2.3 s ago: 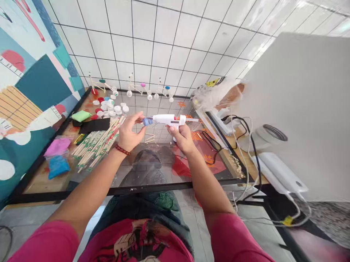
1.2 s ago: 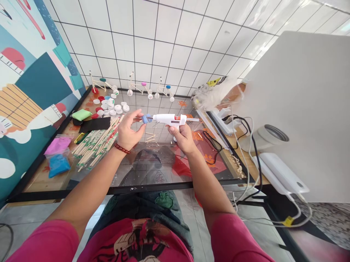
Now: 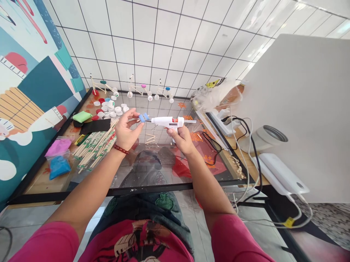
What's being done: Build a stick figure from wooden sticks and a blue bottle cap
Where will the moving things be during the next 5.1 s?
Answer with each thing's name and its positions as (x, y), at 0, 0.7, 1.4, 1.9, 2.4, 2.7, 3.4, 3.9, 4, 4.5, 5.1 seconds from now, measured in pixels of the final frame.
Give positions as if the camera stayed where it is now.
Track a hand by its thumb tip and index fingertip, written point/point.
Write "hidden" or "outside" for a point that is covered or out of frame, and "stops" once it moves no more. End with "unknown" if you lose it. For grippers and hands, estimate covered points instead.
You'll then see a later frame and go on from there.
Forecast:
white hot glue gun: (169, 122) (172, 120) (170, 121) (186, 116) (192, 120) stops
blue bottle cap on a stick: (144, 117) (141, 116) (142, 118) (140, 116) (141, 117) (144, 120) (157, 132) stops
left hand: (145, 123)/(136, 109) (137, 117)/(135, 117) (139, 118)/(141, 120) (135, 119)/(134, 118) (137, 120)/(134, 119) (142, 122)/(136, 120) (156, 137)/(150, 126) (157, 137)/(153, 128) stops
right hand: (168, 129)/(167, 129) (171, 126)/(169, 132) (170, 126)/(168, 131) (181, 121)/(182, 119) (188, 125)/(192, 123) (202, 122)/(213, 120) (159, 140)/(158, 128) stops

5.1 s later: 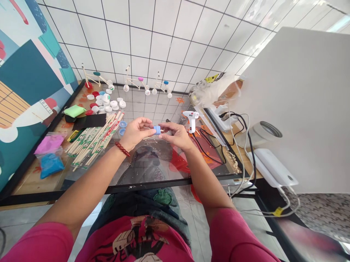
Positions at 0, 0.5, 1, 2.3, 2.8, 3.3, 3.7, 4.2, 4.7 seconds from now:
left hand: (156, 131)/(151, 124) (153, 123)/(151, 125) (157, 129)/(154, 126) (157, 129)/(153, 130) (155, 128)/(152, 127) (158, 132)/(154, 125) (157, 130)/(155, 125) (157, 131)/(155, 125) (156, 127)/(153, 124)
right hand: (158, 137)/(157, 126) (160, 128)/(161, 129) (163, 125)/(162, 130) (163, 125)/(161, 126) (161, 126)/(160, 126) (160, 129)/(159, 123) (158, 132)/(156, 124) (157, 133)/(156, 123) (159, 127)/(159, 128)

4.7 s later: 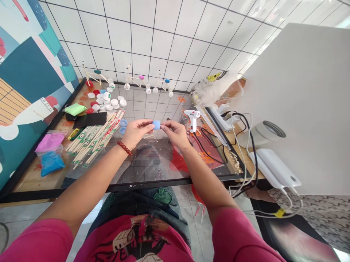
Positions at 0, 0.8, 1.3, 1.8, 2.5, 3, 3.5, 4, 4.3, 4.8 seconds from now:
blue bottle cap on a stick: (156, 125) (141, 115) (154, 126) (157, 124) (156, 127) (148, 123) (143, 125) (138, 122) (138, 120) (146, 120)
left hand: (156, 126)/(154, 122) (139, 117)/(139, 119) (153, 123)/(150, 128) (154, 126)/(152, 126) (151, 129)/(152, 129) (144, 125)/(144, 125) (137, 127)/(139, 128) (127, 122)/(133, 116) (143, 121)/(136, 118) (146, 119)/(146, 118)
right hand: (160, 126)/(160, 127) (160, 132)/(158, 131) (160, 127)/(158, 126) (163, 125)/(161, 125) (163, 127)/(162, 128) (163, 125)/(160, 123) (156, 132)/(153, 131) (154, 131)/(155, 135) (155, 129)/(154, 132) (166, 124)/(163, 125)

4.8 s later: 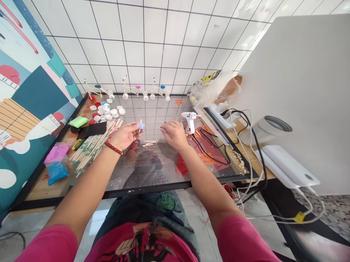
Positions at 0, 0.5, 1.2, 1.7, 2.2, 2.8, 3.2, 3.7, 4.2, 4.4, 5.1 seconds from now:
blue bottle cap on a stick: (142, 126) (140, 127) (135, 132) (134, 131) (147, 135) (151, 133) stops
left hand: (141, 126)/(142, 124) (141, 125)/(142, 125) (140, 135)/(136, 133) (130, 128)/(135, 121) (139, 133)/(147, 123) (144, 130)/(141, 119) (145, 129)/(141, 119) (146, 128)/(141, 120) (119, 116)/(112, 107) (106, 122)/(109, 125) (150, 140)/(150, 128)
right hand: (162, 129)/(160, 129) (151, 144)/(151, 144) (183, 120)/(182, 124) (190, 123)/(192, 128) (146, 142)/(147, 128) (149, 138)/(151, 130) (149, 136)/(153, 124) (149, 136)/(151, 124) (160, 129)/(157, 128) (161, 129)/(159, 129) (196, 117)/(201, 115)

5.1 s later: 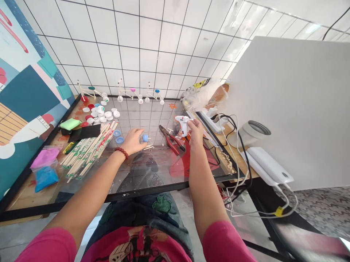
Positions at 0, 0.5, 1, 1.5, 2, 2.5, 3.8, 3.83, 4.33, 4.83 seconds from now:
white hot glue gun: (183, 122) (183, 121) (182, 118) (162, 122) (158, 125) (156, 126) (155, 127) (155, 127) (157, 125) (158, 124)
blue bottle cap on a stick: (145, 138) (145, 138) (146, 137) (134, 127) (134, 126) (135, 127) (135, 126) (134, 126) (133, 125) (137, 127)
left hand: (145, 143)/(145, 131) (141, 139)/(143, 137) (140, 137)/(143, 139) (131, 130)/(134, 133) (131, 129)/(133, 133) (132, 131)/(135, 132) stops
right hand: (189, 121)/(193, 119) (177, 128)/(181, 126) (179, 123)/(180, 120) (161, 129)/(160, 126) (158, 132)/(158, 130) (156, 133)/(156, 130) (156, 134)/(155, 130) (156, 134)/(155, 131) (157, 127)/(156, 130) (157, 127)/(157, 129)

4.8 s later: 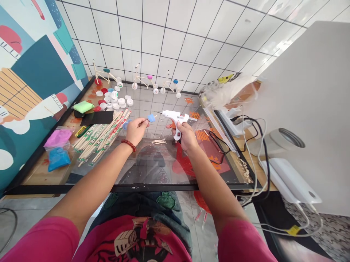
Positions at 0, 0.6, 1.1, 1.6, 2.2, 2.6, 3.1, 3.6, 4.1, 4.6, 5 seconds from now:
white hot glue gun: (177, 118) (187, 116) (194, 118) (201, 120) stops
short wooden stick: hidden hidden hidden hidden (158, 140) (158, 140) (167, 124) (163, 126) (160, 138) stops
short wooden stick: hidden hidden hidden hidden (161, 143) (161, 143) (161, 143) (161, 143) (161, 143) (165, 127) (165, 126)
right hand: (176, 121)/(173, 123) (184, 120)/(183, 121) unknown

